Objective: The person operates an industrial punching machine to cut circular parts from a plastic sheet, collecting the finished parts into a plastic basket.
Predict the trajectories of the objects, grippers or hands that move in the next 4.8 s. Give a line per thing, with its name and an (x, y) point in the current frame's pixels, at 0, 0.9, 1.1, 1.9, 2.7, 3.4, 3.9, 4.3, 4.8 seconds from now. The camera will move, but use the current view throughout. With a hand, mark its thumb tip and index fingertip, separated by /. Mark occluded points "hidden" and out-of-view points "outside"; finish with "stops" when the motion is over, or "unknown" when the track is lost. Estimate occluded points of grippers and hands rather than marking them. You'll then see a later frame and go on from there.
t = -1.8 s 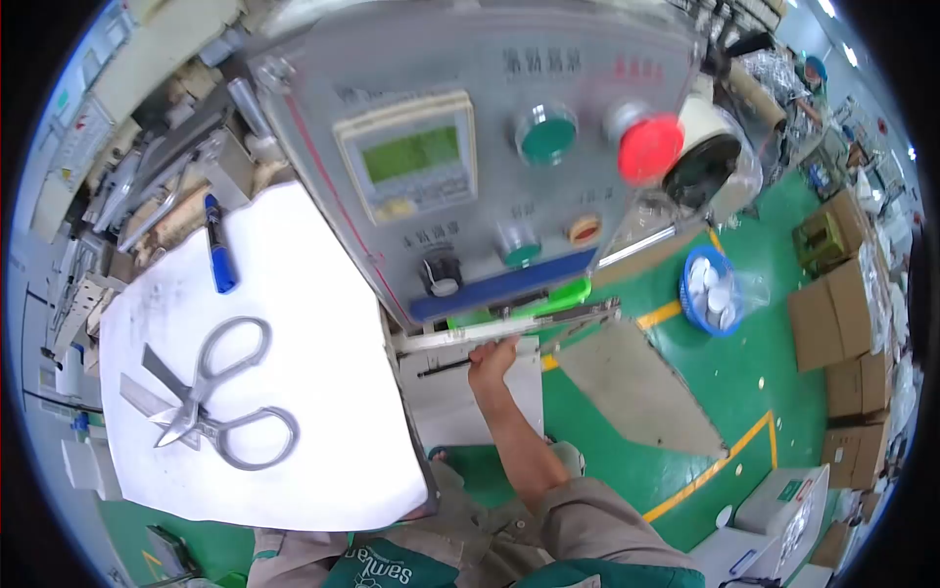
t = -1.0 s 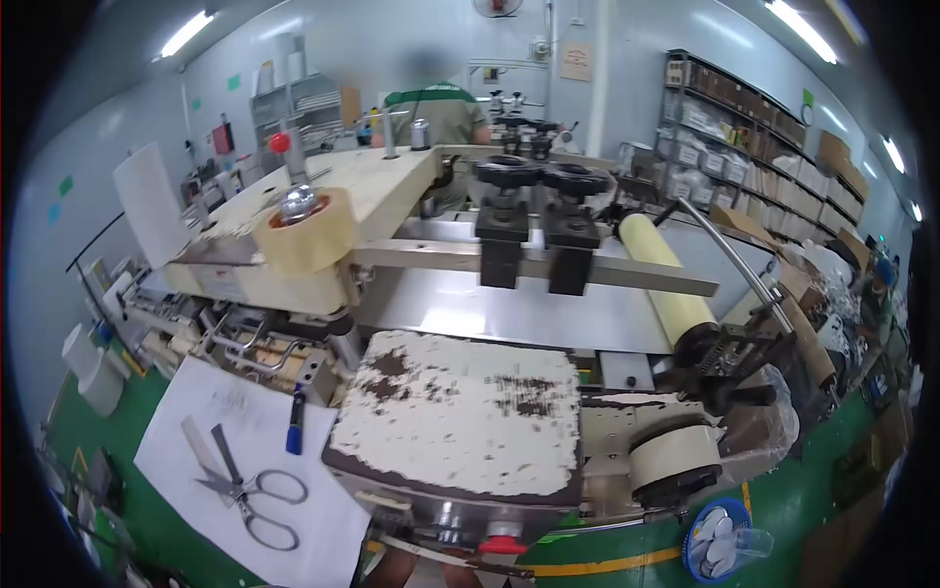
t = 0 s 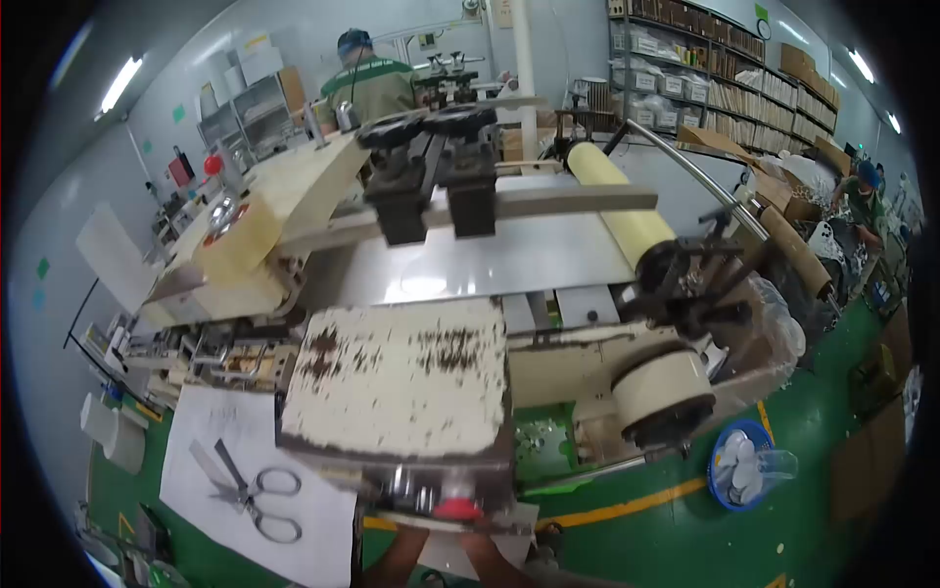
thin black rod tool: hidden (175, 540) (189, 508) (292, 583) hidden hidden hidden hidden hidden
beige hinged machine door: (517, 578) (532, 580) (505, 554) (432, 543) stops
punched silver plastic sheet: (470, 265) (470, 265) (470, 265) (470, 265) (470, 265) (614, 272) (603, 284) (608, 269) (616, 279)
bunch of silver plastic discs: hidden hidden hidden hidden hidden hidden hidden (695, 273) (705, 237)
left hand: (407, 494)/(411, 491) (166, 543)/(166, 542) (203, 521)/(209, 517) (526, 477)/(447, 508) (474, 513)/(444, 488) (527, 446)/(456, 498) (759, 372)/(746, 378) (700, 286)/(693, 288) (683, 278)/(666, 280)
right hand: (490, 499)/(469, 493) outside outside (707, 510)/(702, 500) (739, 340)/(731, 336) (708, 266)/(701, 272) (684, 268)/(672, 266) (708, 270)/(690, 248) (715, 245)/(704, 240)

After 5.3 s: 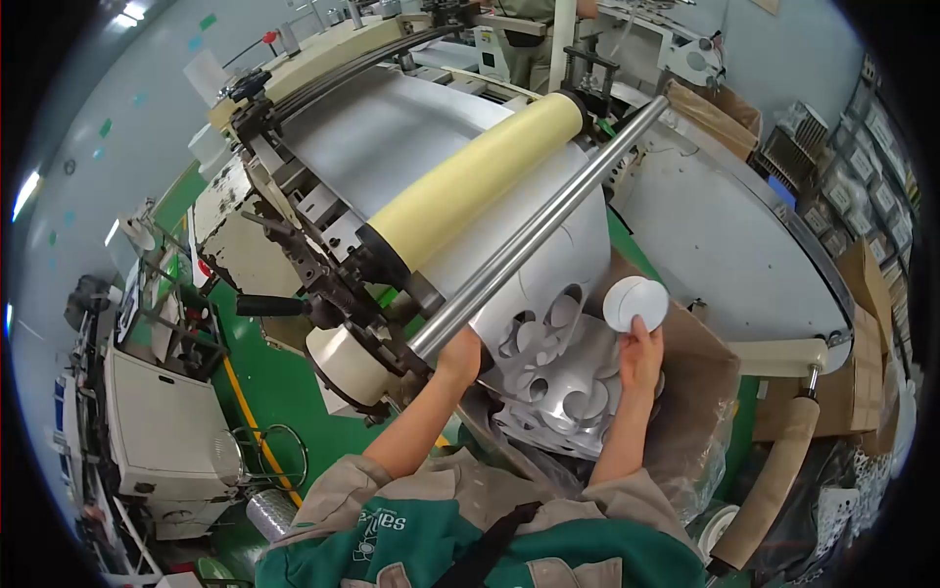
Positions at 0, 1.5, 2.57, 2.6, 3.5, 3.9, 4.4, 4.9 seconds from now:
punched silver plastic sheet: (540, 287) (540, 275) (521, 272) (515, 270) (507, 269) (530, 242) (519, 279) (536, 247)
bunch of silver plastic discs: (634, 304) (620, 324) (591, 313) (583, 311) (595, 323) (516, 302) (624, 324) (544, 311)
left hand: (471, 300)/(477, 289) (450, 288)/(463, 274) (462, 285)/(476, 272) (465, 287)/(479, 275) (463, 285)/(484, 273) (487, 313)/(500, 301) (465, 295)/(477, 283) (482, 307)/(496, 298)
right hand: (635, 323)/(643, 307) (621, 332)/(621, 316) (596, 324)/(591, 314) (584, 322)/(579, 313) (599, 335)/(596, 317) (526, 310)/(525, 288) (630, 333)/(627, 319) (552, 320)/(546, 306)

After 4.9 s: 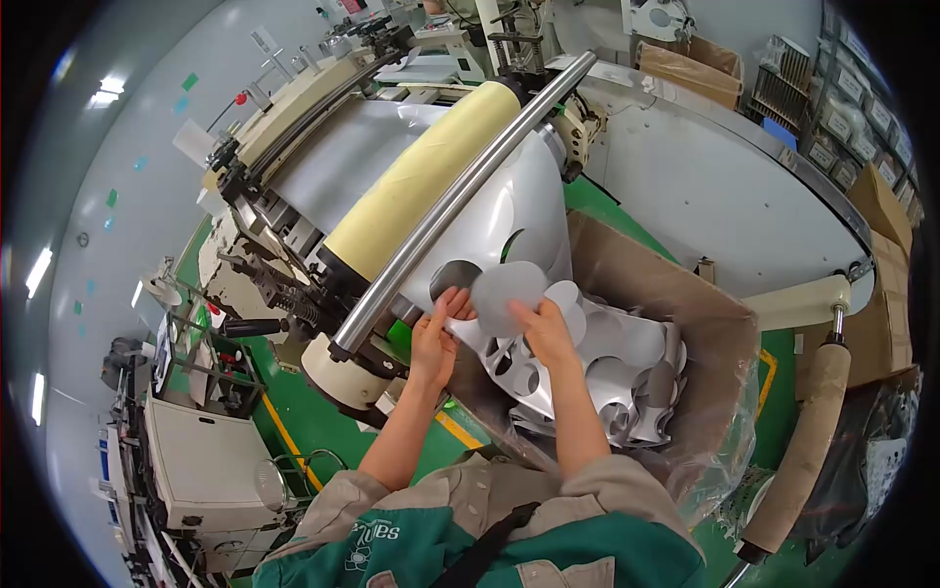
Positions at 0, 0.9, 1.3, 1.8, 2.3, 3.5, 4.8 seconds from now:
punched silver plastic sheet: (507, 235) (510, 246) (504, 267) (512, 252) (508, 248) (511, 250) (490, 268)
bunch of silver plastic discs: (510, 295) (558, 290) (576, 307) (526, 309) (505, 302) (542, 299) (569, 312)
right hand: (517, 303)/(514, 291) (564, 300)/(557, 288) (580, 314)/(580, 299) (531, 313)/(531, 307) (511, 314)/(509, 298) (550, 303)/(545, 296) (568, 318)/(569, 304)

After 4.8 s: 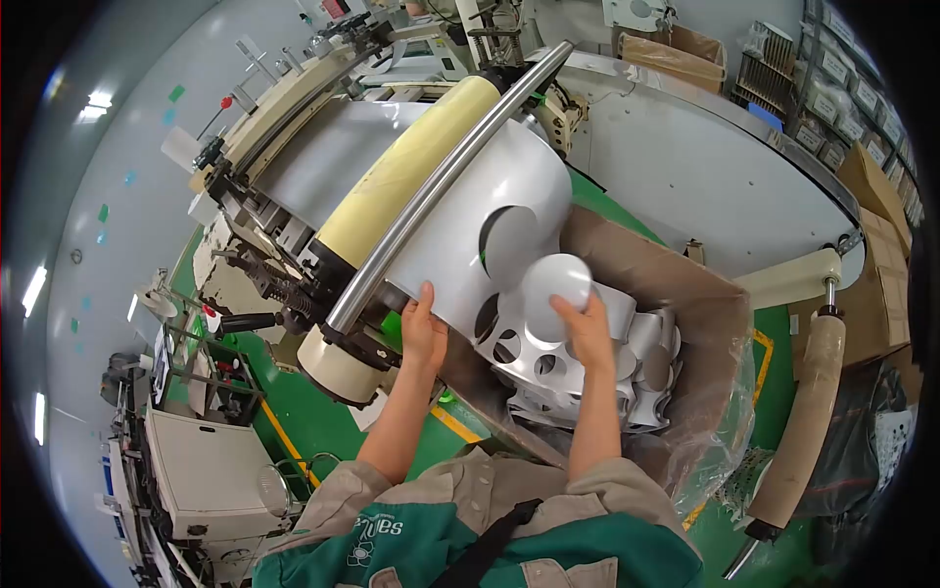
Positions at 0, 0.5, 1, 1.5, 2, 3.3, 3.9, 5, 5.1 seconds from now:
punched silver plastic sheet: (477, 253) (492, 230) (498, 219) (495, 247) (504, 225) (492, 251) (482, 232) (490, 239) (482, 239)
bunch of silver plastic discs: (557, 293) (552, 283) (488, 284) (626, 299) (470, 287) (608, 290) (518, 288) (575, 284) (532, 287)
left hand: (426, 284)/(437, 272) (431, 287)/(446, 279) (448, 300)/(461, 292) (424, 291)/(436, 281) (438, 301)/(451, 295) (416, 287)/(427, 278) (443, 299)/(457, 289) (405, 280)/(421, 273) (408, 282)/(421, 276)
right hand: (556, 298)/(557, 285) (557, 290)/(551, 280) (493, 291)/(498, 278) (632, 305)/(628, 294) (474, 288)/(473, 279) (615, 291)/(612, 280) (526, 288)/(524, 283) (577, 291)/(575, 278) (534, 294)/(533, 281)

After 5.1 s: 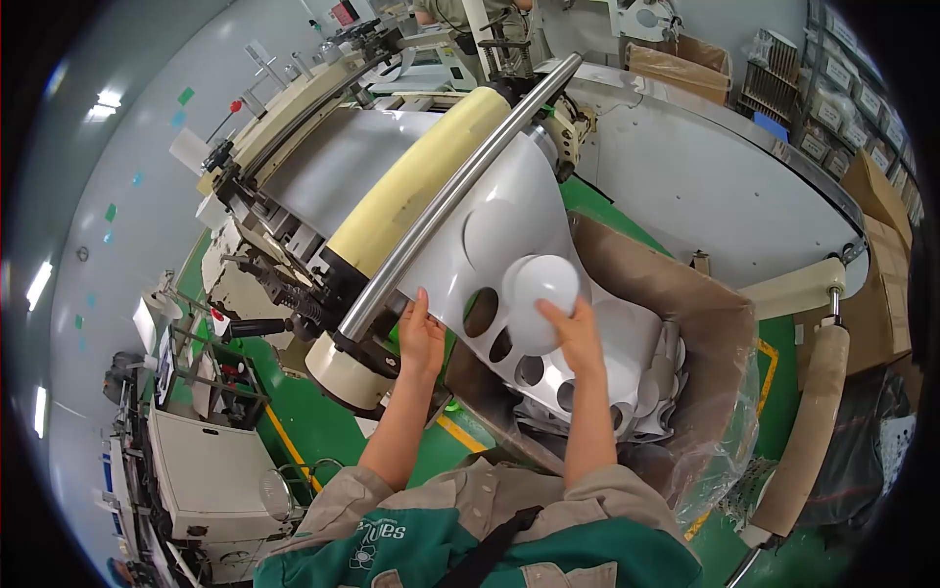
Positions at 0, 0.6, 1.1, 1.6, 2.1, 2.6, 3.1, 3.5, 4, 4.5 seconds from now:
punched silver plastic sheet: (492, 250) (499, 247) (509, 223) (495, 229) (517, 223) (505, 242) (515, 221) (502, 254) (512, 237) (504, 226)
bunch of silver plastic discs: (540, 298) (575, 305) (464, 275) (560, 295) (476, 282) (587, 292) (496, 289) (602, 292) (508, 304) (510, 287)
left hand: (419, 291)/(431, 286) (426, 294)/(438, 283) (430, 302)/(443, 290) (421, 294)/(435, 284) (442, 307)/(454, 296) (416, 289)/(426, 282) (447, 306)/(460, 297) (423, 290)/(434, 281) (453, 309)/(471, 300) (433, 293)/(446, 282)
right hand: (542, 305)/(542, 292) (585, 308)/(581, 297) (469, 287)/(475, 271) (570, 295)/(568, 287) (479, 281)/(482, 279) (599, 291)/(595, 279) (502, 288)/(501, 283) (608, 292)/(606, 279) (520, 305)/(517, 295) (515, 292)/(516, 280)

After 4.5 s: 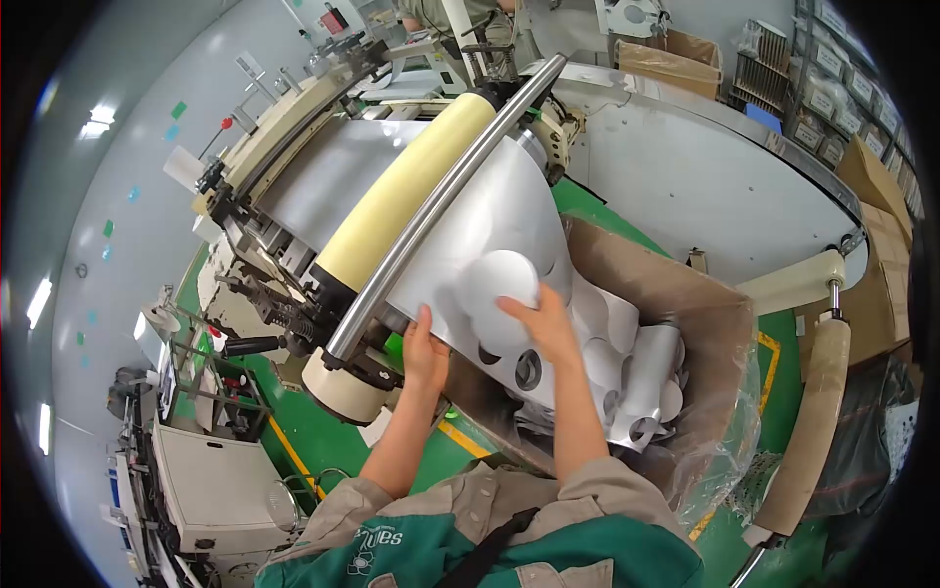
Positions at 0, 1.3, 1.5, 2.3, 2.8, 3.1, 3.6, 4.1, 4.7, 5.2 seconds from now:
punched silver plastic sheet: (492, 235) (498, 236) (492, 260) (495, 251) (502, 242) (492, 253) (503, 244) (494, 261) (506, 245) (472, 243)
bunch of silver plastic discs: (499, 297) (475, 305) (583, 311) (579, 310) (467, 305) (571, 306) (469, 305) (585, 297) (475, 312) (515, 284)
left hand: (423, 306)/(436, 293) (431, 310)/(448, 299) (416, 303)/(432, 295) (409, 303)/(425, 292) (437, 318)/(454, 305) (412, 304)/(430, 293) (439, 321)/(453, 310) (394, 299)/(409, 287) (432, 317)/(445, 308) (414, 300)/(428, 284)
right hand: (504, 302)/(506, 289) (482, 306)/(491, 293) (588, 313)/(583, 300) (583, 311)/(578, 301) (471, 310)/(478, 294) (578, 310)/(568, 301) (470, 309)/(475, 297) (598, 297)/(593, 285) (473, 313)/(479, 289) (511, 285)/(513, 273)

